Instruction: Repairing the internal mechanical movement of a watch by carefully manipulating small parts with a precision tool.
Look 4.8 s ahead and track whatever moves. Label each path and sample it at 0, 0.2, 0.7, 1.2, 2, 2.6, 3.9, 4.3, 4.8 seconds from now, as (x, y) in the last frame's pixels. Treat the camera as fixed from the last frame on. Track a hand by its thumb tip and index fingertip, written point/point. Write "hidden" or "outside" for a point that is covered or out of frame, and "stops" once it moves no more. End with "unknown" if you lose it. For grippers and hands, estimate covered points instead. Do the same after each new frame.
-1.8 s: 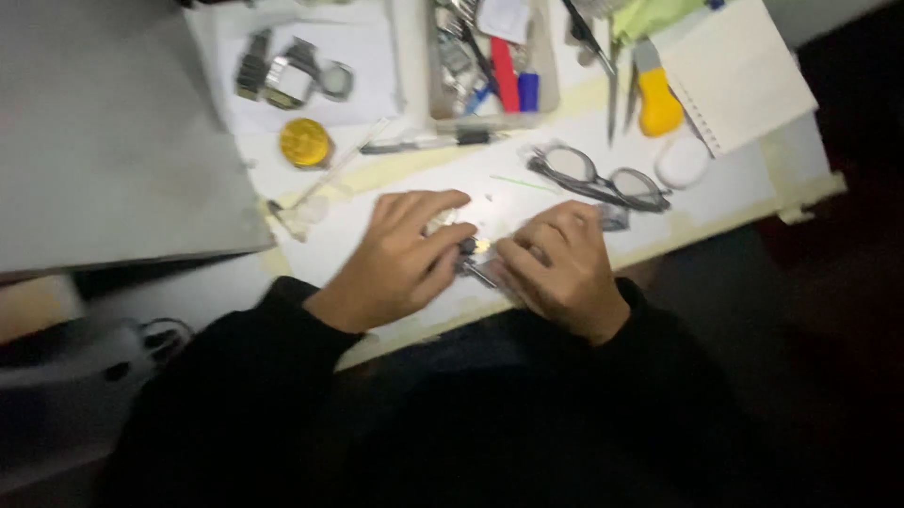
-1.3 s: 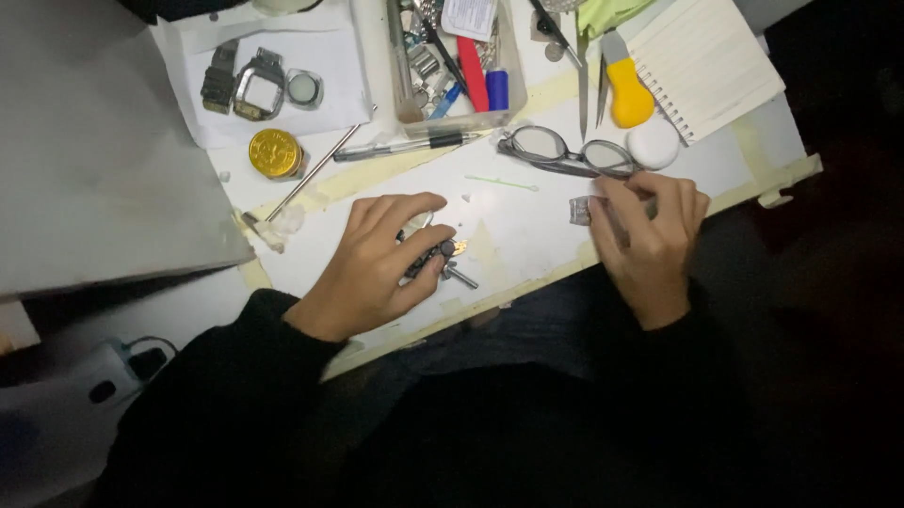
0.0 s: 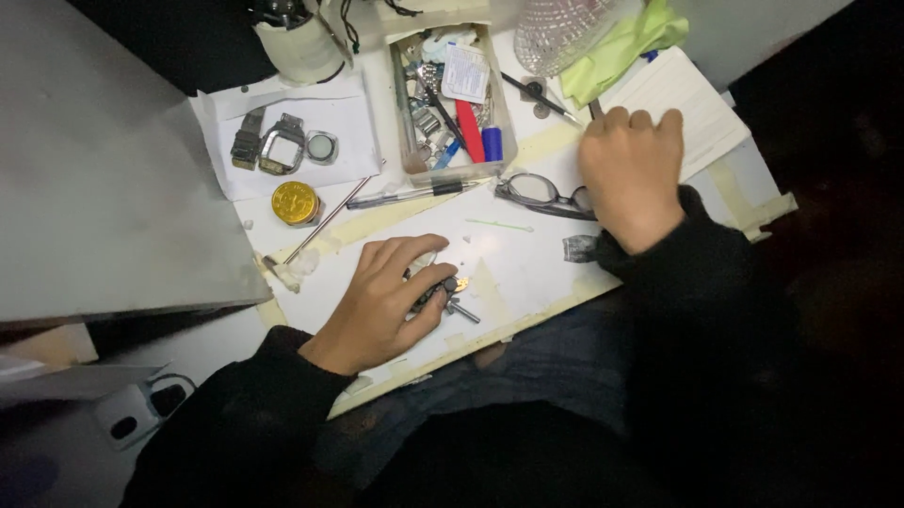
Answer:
metal tweezers: (585, 127) (607, 143) (629, 272) (487, 265) (489, 292) (493, 302) stops
left hand: (443, 292)/(452, 276) (444, 293)/(453, 276) (450, 297)/(460, 276) (463, 313)/(471, 277) (461, 312)/(453, 265) (451, 299)/(450, 258) stops
right hand: (612, 151)/(607, 144) (627, 174)/(634, 154) (635, 235)/(639, 246) (482, 279)/(460, 241) (466, 283)/(449, 264) (472, 291)/(455, 273) (474, 290)/(458, 273) (477, 294)/(461, 274) (464, 289)/(454, 272)

